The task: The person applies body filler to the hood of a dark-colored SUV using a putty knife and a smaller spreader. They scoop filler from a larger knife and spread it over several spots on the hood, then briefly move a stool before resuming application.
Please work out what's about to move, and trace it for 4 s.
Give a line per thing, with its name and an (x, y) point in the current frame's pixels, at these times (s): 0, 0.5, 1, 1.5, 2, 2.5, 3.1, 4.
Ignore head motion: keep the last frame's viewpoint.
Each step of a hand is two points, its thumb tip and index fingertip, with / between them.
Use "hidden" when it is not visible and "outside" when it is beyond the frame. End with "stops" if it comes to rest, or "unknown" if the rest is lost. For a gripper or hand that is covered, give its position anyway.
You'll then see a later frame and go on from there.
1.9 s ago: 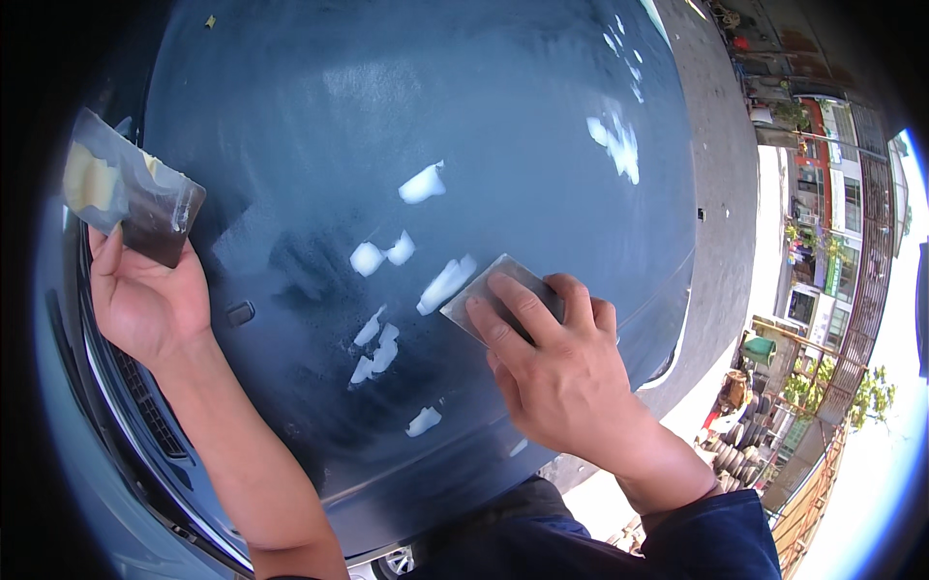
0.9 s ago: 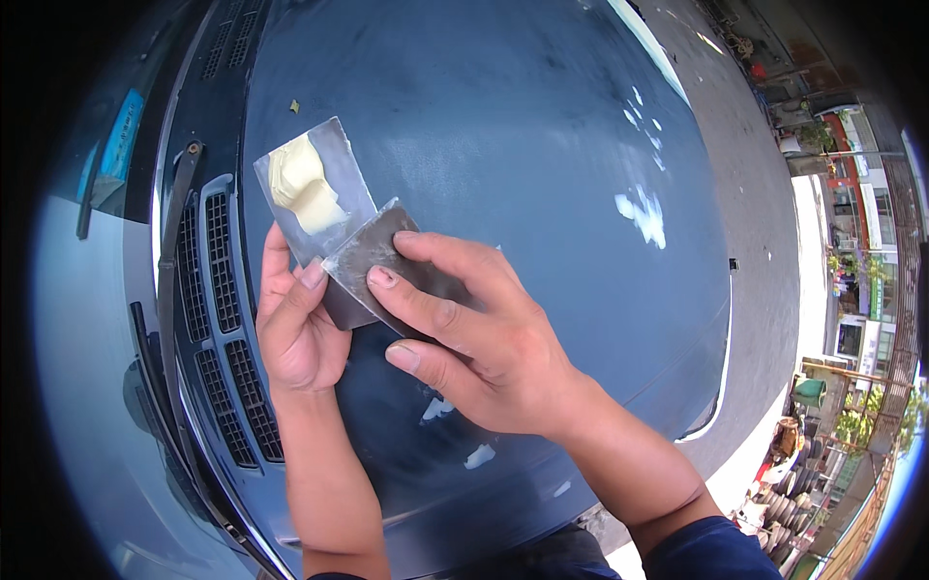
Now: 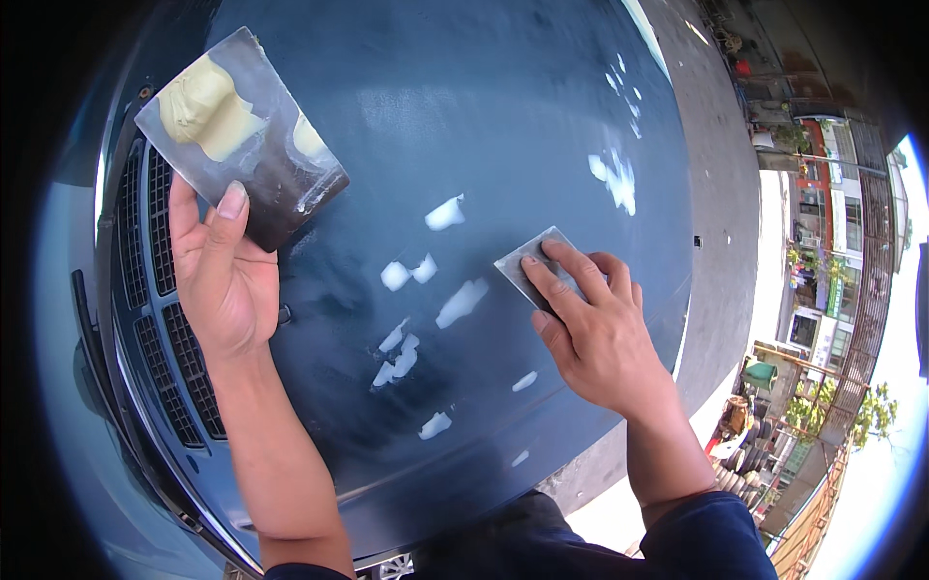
smaller metal spreader: (544, 271) (511, 291) (498, 308) (482, 302) (506, 350) (501, 315) (503, 290) (469, 334)
right hand: (550, 311)/(537, 265) (516, 336)/(500, 288) (502, 354)/(491, 301) (485, 345)/(481, 291) (506, 389)/(501, 336) (498, 357)/(499, 305) (505, 333)/(505, 280) (466, 376)/(473, 321)

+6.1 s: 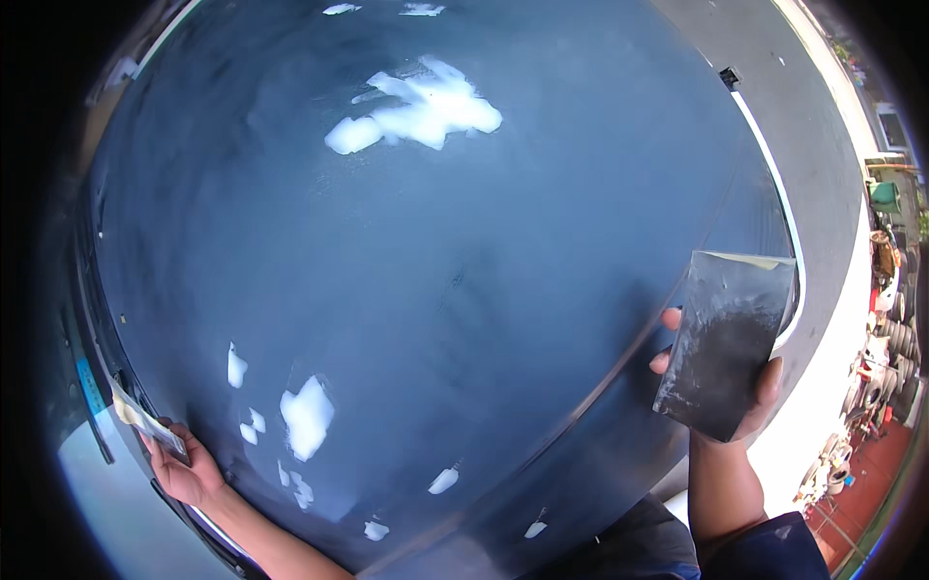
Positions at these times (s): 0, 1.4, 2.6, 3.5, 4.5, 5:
wide metal putty knife with a blob of filler: (148, 422) (157, 409) (167, 417) (170, 415) (171, 411) hidden
smaller metal spreader: (724, 342) (142, 401) (286, 259) (241, 93) (215, 149) (233, 119)
left hand: (154, 445)/(146, 420) (165, 436)/(146, 394) (165, 446)/(155, 415) stops
right hand: (787, 360)/(723, 285) (183, 438)/(138, 413) (294, 362)/(301, 210) (243, 99)/(254, 79) (219, 156)/(230, 136) (236, 127)/(247, 105)

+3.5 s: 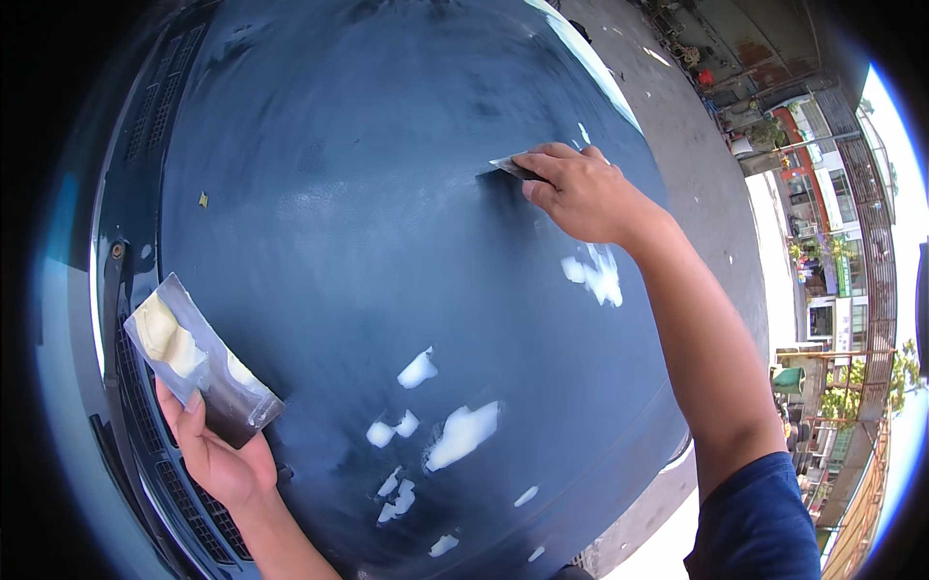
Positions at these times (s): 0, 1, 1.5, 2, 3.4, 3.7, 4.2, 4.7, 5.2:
smaller metal spreader: (521, 168) (462, 174) (480, 165) (489, 158) (490, 173) (503, 156) (474, 201) (462, 154) (421, 166)
right hand: (537, 184)/(526, 163) (482, 194)/(469, 174) (496, 182)/(487, 162) (506, 174)/(495, 155) (510, 186)/(497, 167) (516, 178)/(498, 158) (501, 212)/(489, 185) (479, 169)/(470, 146) (445, 180)/(430, 156)

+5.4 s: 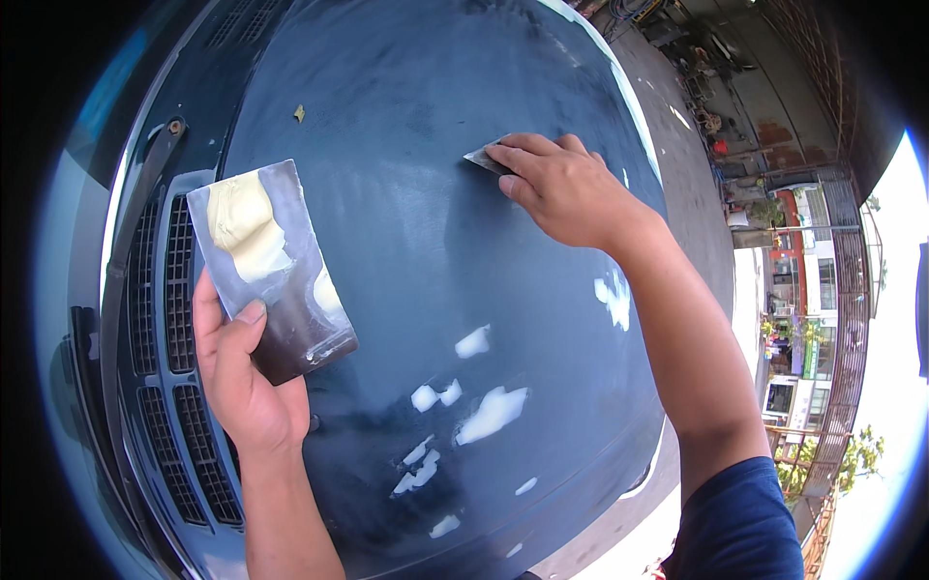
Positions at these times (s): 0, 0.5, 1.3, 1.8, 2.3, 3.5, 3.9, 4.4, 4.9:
wide metal putty knife with a blob of filler: (271, 270) (273, 269) (273, 269) (277, 269) hidden hidden (271, 271) (263, 234) (263, 250)
smaller metal spreader: (493, 161) (490, 157) (481, 167) (485, 150) (540, 185) (505, 143) (479, 189) (333, 331) (476, 240)
right hand: (518, 179)/(505, 154) (508, 179)/(498, 156) (495, 198)/(485, 171) (501, 165)/(489, 155) (555, 205)/(545, 181) (516, 156)/(516, 145) (502, 200)/(488, 184) (360, 416)/(317, 349) (469, 300)/(460, 246)

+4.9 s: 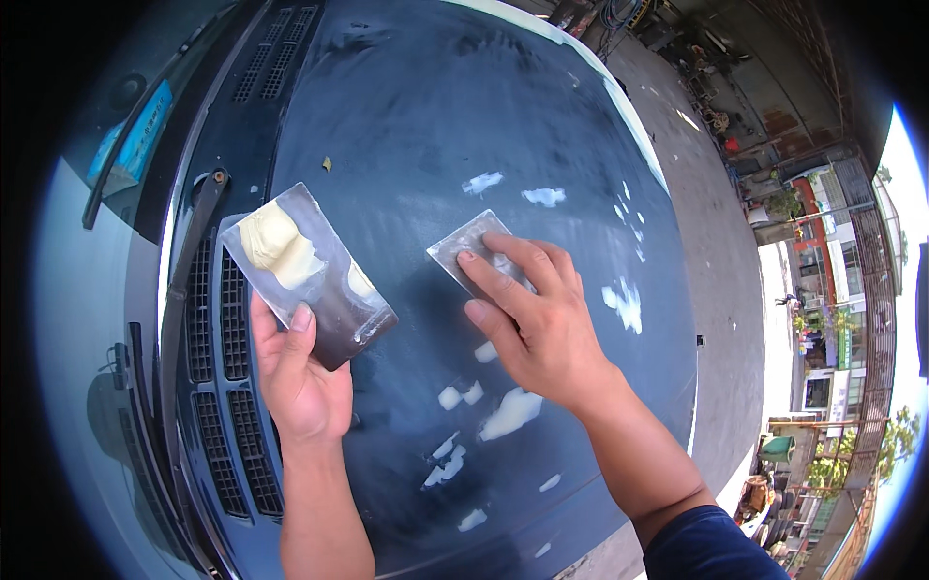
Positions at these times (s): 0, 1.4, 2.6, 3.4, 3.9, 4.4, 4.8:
wide metal putty knife with a blob of filler: (309, 275) (334, 280) (292, 284) stops
smaller metal spreader: (480, 258) (419, 255) (587, 343) (490, 333) (486, 331) (499, 324) (497, 343)
left hand: (304, 311)/(281, 258) (333, 319)/(310, 259) (267, 319)/(254, 271) stops
right hand: (480, 308)/(468, 264) (445, 302)/(415, 268) (594, 370)/(587, 331) (506, 372)/(479, 338) (506, 369)/(475, 336) (505, 367)/(484, 330) (509, 381)/(487, 346)

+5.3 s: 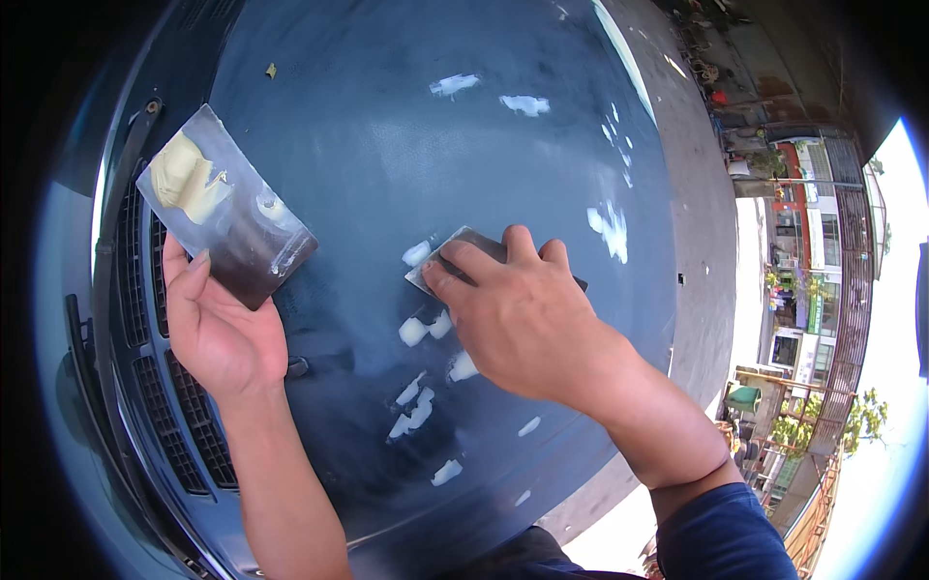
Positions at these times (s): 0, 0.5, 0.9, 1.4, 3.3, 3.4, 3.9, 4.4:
wide metal putty knife with a blob of filler: (226, 207) (218, 209) (207, 208) (206, 212) (211, 208) (211, 208) (204, 208) (186, 197)
smaller metal spreader: (467, 267) (620, 300) (624, 342) (582, 317) (583, 318) (600, 318) (647, 346) (638, 347)
left hand: (191, 257)/(191, 204) (182, 253)/(180, 201) (178, 248)/(176, 198) (171, 248)/(174, 204) (180, 246)/(179, 199) (180, 246)/(179, 199) (175, 246)/(174, 196) (163, 232)/(173, 180)
right hand: (483, 308)/(452, 271) (626, 338)/(619, 294) (628, 371)/(626, 335) (588, 348)/(582, 312) (589, 348)/(585, 312) (602, 348)/(604, 309) (686, 341)/(645, 315) (674, 350)/(635, 313)

